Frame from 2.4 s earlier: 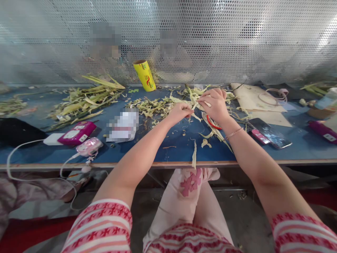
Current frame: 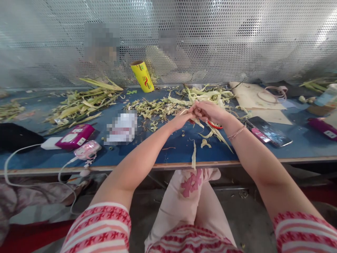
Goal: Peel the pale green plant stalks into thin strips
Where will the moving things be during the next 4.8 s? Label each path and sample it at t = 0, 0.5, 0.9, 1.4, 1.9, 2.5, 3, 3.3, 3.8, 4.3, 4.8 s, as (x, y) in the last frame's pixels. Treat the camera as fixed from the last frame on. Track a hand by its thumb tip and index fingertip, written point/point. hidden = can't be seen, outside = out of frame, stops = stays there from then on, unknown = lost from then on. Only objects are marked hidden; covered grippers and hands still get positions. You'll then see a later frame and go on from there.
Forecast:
pale green plant stalk: (192, 113) (189, 107) (190, 108) (191, 112) (190, 109) (190, 106) stops
left hand: (197, 116)/(198, 117) (191, 98)/(192, 113) (193, 102)/(194, 115) (196, 106)/(196, 117) (195, 107)/(195, 113) (197, 106)/(195, 113) (198, 107)/(196, 114) (198, 107)/(195, 113) (198, 106)/(194, 111) (194, 106)/(192, 108) (194, 104)/(193, 105)
right hand: (192, 100)/(191, 112) (194, 101)/(198, 108) (192, 103)/(196, 110) (196, 97)/(195, 97) (196, 103)/(189, 106) (196, 102)/(193, 106) (194, 102)/(194, 105) (194, 102)/(195, 106) (192, 105)/(195, 109) (191, 107)/(198, 111) (194, 104)/(198, 109)

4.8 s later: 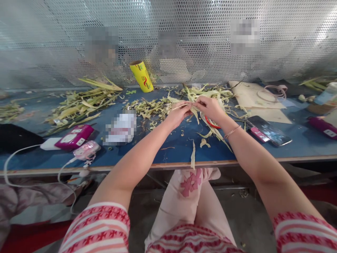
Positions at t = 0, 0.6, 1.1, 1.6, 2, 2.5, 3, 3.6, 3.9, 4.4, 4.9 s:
pale green plant stalk: (191, 105) (190, 105) (191, 105) (190, 104) (190, 104) (193, 102) (188, 98) (183, 101) stops
left hand: (193, 104)/(192, 104) (194, 103)/(195, 109) (193, 103)/(193, 109) (192, 105)/(194, 108) (192, 104)/(193, 109) (195, 107)/(198, 105) (188, 99)/(189, 99) (178, 97)/(178, 98) (179, 99)/(179, 99) (181, 100)/(182, 101) (181, 98)/(179, 99)
right hand: (193, 104)/(197, 108) (191, 108)/(196, 107) (191, 106)/(193, 103) (190, 105)/(191, 101) (190, 103)/(192, 103) (195, 101)/(197, 93) (188, 96)/(190, 91) (186, 93)/(185, 104) (184, 99)/(185, 108) (181, 99)/(183, 107) (184, 98)/(185, 102)

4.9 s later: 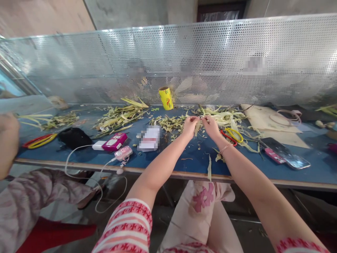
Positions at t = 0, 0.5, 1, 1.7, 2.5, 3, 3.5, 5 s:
pale green plant stalk: (200, 119) (201, 120) (198, 120) (198, 120) (199, 120) (198, 119) (193, 118) (194, 118)
left hand: (199, 117)/(197, 118) (199, 118)/(200, 120) (194, 116)/(194, 120) (189, 112)/(190, 115) (201, 116)/(199, 122) (200, 118)/(199, 122) (192, 115)/(193, 118) unknown
right hand: (202, 117)/(202, 121) (204, 117)/(203, 119) (200, 118)/(198, 120) (212, 112)/(210, 116) (207, 114)/(204, 117) (202, 116)/(204, 126) (200, 117)/(197, 121) (207, 113)/(204, 119)

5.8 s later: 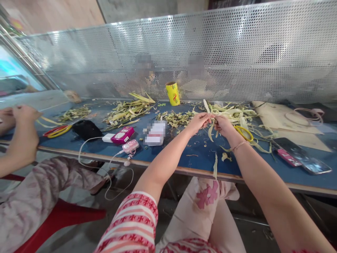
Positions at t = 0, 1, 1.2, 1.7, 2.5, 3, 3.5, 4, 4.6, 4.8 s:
left hand: (211, 113)/(214, 118) (210, 116)/(208, 120) (209, 112)/(206, 119) (209, 115)/(209, 115) (205, 112)/(206, 114) (210, 113)/(210, 115) (209, 116)/(206, 122) (212, 118)/(207, 120) (211, 117)/(207, 120) (209, 115)/(205, 118)
right hand: (212, 115)/(215, 118) (212, 116)/(213, 116) (213, 115)/(212, 116) (212, 114)/(213, 116) (209, 116)/(212, 119) (209, 119)/(211, 119) (211, 113)/(212, 116) (213, 109)/(213, 116) (220, 107)/(209, 114) (212, 113)/(211, 115)

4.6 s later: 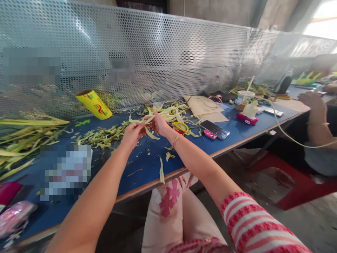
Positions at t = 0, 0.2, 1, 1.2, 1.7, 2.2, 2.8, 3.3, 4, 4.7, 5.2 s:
pale green plant stalk: (147, 122) (144, 123) (143, 124) (143, 125) (143, 125) (143, 124) (145, 124) (145, 127) (145, 128) (152, 125) (149, 122)
left hand: (146, 122)/(143, 126) (143, 121)/(141, 125) (140, 121)/(138, 125) (140, 121)/(139, 124) (140, 121)/(140, 124) (140, 121)/(140, 124) (145, 120)/(143, 125) (146, 120)/(143, 125) (147, 123)/(146, 125) (151, 128)/(150, 130) (147, 123)/(146, 126)
right hand: (152, 110)/(143, 119) (147, 117)/(146, 120) (167, 123)/(167, 117) (203, 126)/(206, 123) (207, 129)/(212, 127) (207, 128)/(212, 125) (172, 123)/(172, 121) (142, 131)/(151, 136) (140, 133)/(145, 135) (152, 118)/(151, 120) (153, 123)/(154, 124)

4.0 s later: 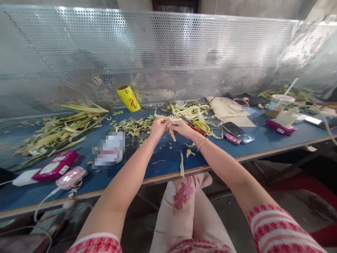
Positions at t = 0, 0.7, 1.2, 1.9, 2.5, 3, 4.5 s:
pale green plant stalk: (170, 124) (176, 121) (173, 119) (172, 118) (175, 119) stops
left hand: (171, 120)/(170, 121) (175, 124)/(173, 126) (172, 120)/(169, 122) (173, 121)/(171, 121) (175, 122)/(172, 123) (177, 123)/(176, 125) (176, 120)/(175, 125)
right hand: (165, 127)/(169, 130) (177, 115)/(176, 116) (177, 120)/(177, 120) (175, 119)/(174, 120) (178, 114)/(178, 117) (170, 120)/(170, 124) (179, 116)/(180, 121)

